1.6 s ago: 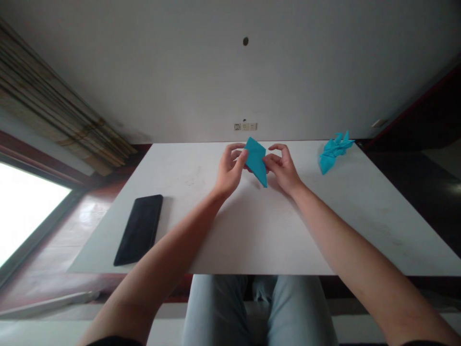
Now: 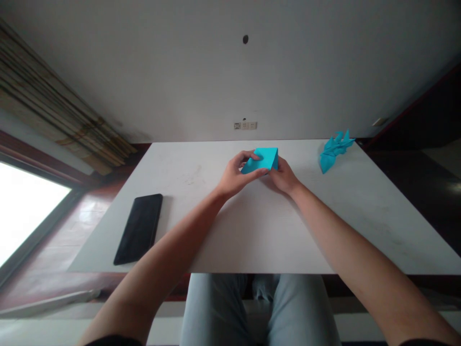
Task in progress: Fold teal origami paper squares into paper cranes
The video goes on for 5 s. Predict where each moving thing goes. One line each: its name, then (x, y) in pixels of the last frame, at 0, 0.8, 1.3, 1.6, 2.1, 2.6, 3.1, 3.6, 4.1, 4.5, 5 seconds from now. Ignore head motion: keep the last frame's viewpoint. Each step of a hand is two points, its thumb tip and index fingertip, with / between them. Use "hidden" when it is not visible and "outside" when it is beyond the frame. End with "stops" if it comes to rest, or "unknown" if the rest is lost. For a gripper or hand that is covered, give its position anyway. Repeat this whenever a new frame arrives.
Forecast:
teal origami paper: (264, 160) (262, 161) (260, 162) (257, 165) (256, 163) (256, 155) (256, 159) (270, 154) (262, 156) (256, 156) (253, 157)
left hand: (268, 171)/(257, 160) (268, 174)/(260, 164) (264, 166)/(255, 158) (260, 160)/(251, 159) (249, 155)/(251, 153) (258, 165)/(257, 148) (258, 165)/(258, 152) (258, 158)/(248, 164) (256, 159)/(248, 158) (246, 150)/(243, 159) (231, 139)/(231, 151)
right hand: (258, 164)/(255, 156) (258, 164)/(261, 161) (258, 164)/(265, 166) (258, 165)/(263, 165) (266, 154)/(260, 159) (253, 175)/(254, 148) (259, 159)/(260, 156) (283, 139)/(281, 146) (271, 145)/(272, 151) (268, 149)/(268, 150) (266, 153)/(266, 152)

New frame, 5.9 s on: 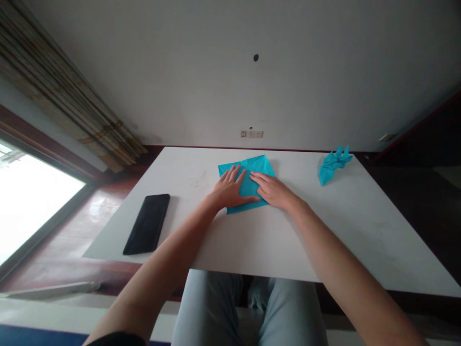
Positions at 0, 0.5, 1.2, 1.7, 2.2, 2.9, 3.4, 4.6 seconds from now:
teal origami paper: (247, 183) (247, 184) (240, 180) (210, 169) (167, 172) (176, 170) stops
teal paper crane: (327, 173) (327, 173) (327, 173) (327, 173) (327, 173) (329, 172) (267, 213) (262, 179)
left hand: (258, 199)/(247, 171) (253, 198)/(234, 171) (183, 283)/(183, 261) outside/(218, 297) (218, 337)/(219, 297) (223, 329)/(227, 298) (228, 337)/(227, 302) (255, 179)/(255, 171)
right hand: (257, 187)/(248, 177) (250, 177)/(255, 162) (224, 193)/(231, 175) (182, 172)/(198, 160) (173, 167)/(185, 151) (306, 191)/(310, 187) (262, 223)/(273, 205) (261, 175)/(260, 178)

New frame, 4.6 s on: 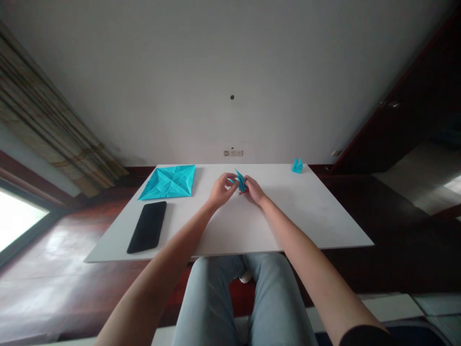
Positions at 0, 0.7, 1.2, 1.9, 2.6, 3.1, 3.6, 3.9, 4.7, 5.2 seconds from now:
teal paper crane: (241, 182) (237, 181) (232, 178) (231, 181) (237, 173) (235, 174) (232, 176) (234, 176) (239, 174) (237, 174)
left hand: (237, 183)/(236, 178) (233, 175)/(231, 179) (230, 169)/(227, 175) (223, 167)/(222, 172) (238, 178)/(234, 177) (237, 178)/(232, 178) (237, 179)/(232, 180) (230, 173)/(216, 170) (239, 180)/(234, 178) (236, 179)/(232, 177)
right hand: (241, 180)/(241, 183) (238, 181)/(239, 183) (232, 185)/(236, 175) (235, 182)/(238, 183) (242, 173)/(245, 175) (237, 179)/(246, 167) (236, 180)/(238, 177) (238, 178)/(241, 177) (235, 180)/(235, 178) (235, 179)/(240, 178)

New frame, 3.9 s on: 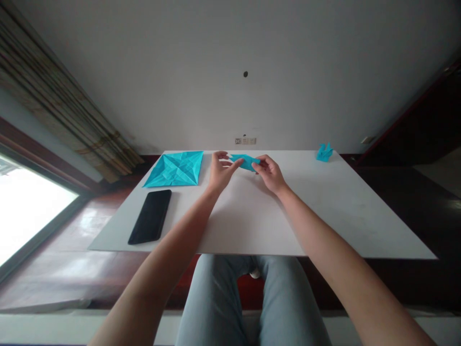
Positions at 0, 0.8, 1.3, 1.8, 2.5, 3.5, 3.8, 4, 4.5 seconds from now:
teal paper crane: (246, 162) (253, 160) (251, 160) (251, 161) (252, 160) (256, 166) (253, 171) (250, 171) (252, 157)
left hand: (242, 159)/(226, 155) (253, 167)/(247, 165) (249, 166)/(244, 164) (250, 167)/(243, 161) (251, 167)/(243, 162) (251, 163)/(249, 166) (255, 174)/(252, 162) (253, 173)/(250, 160) (254, 169)/(253, 162)
right hand: (251, 164)/(255, 165) (248, 167)/(248, 165) (248, 166)/(254, 165) (249, 165)/(255, 162) (257, 159)/(258, 154) (244, 172)/(248, 167) (245, 173)/(252, 164) (252, 164)/(257, 161) (253, 163)/(257, 159)

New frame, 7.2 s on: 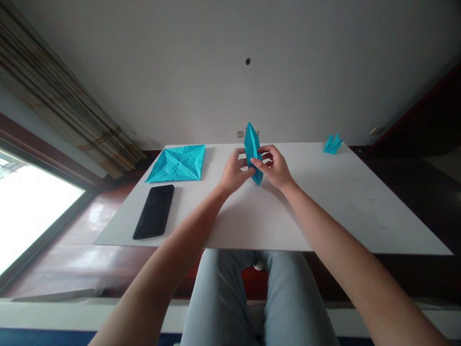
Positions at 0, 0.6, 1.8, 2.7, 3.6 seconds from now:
teal paper crane: (253, 153) (257, 151) (258, 149) (252, 154) (264, 153)
left hand: (259, 168)/(249, 154) (248, 156)/(249, 151) (256, 158)/(251, 150) (249, 149)/(243, 154) (256, 157)/(253, 161)
right hand: (251, 158)/(257, 153) (254, 154)/(261, 158) (258, 153)/(263, 148) (263, 148)/(262, 153) (255, 156)/(259, 159)

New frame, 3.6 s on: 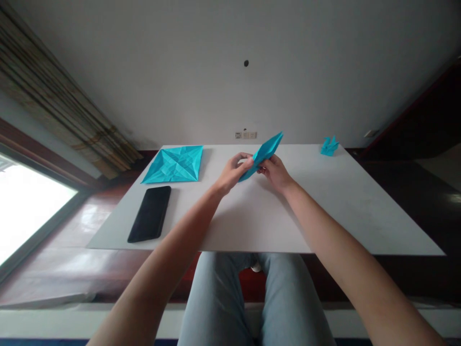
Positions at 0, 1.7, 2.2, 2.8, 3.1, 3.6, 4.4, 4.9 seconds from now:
right hand: (254, 158)/(258, 160) (255, 156)/(259, 156) (255, 156)/(259, 157) (259, 153)/(265, 156) (264, 151)/(261, 156) (255, 157)/(258, 156) (261, 153)/(264, 158) (263, 154)/(269, 157)

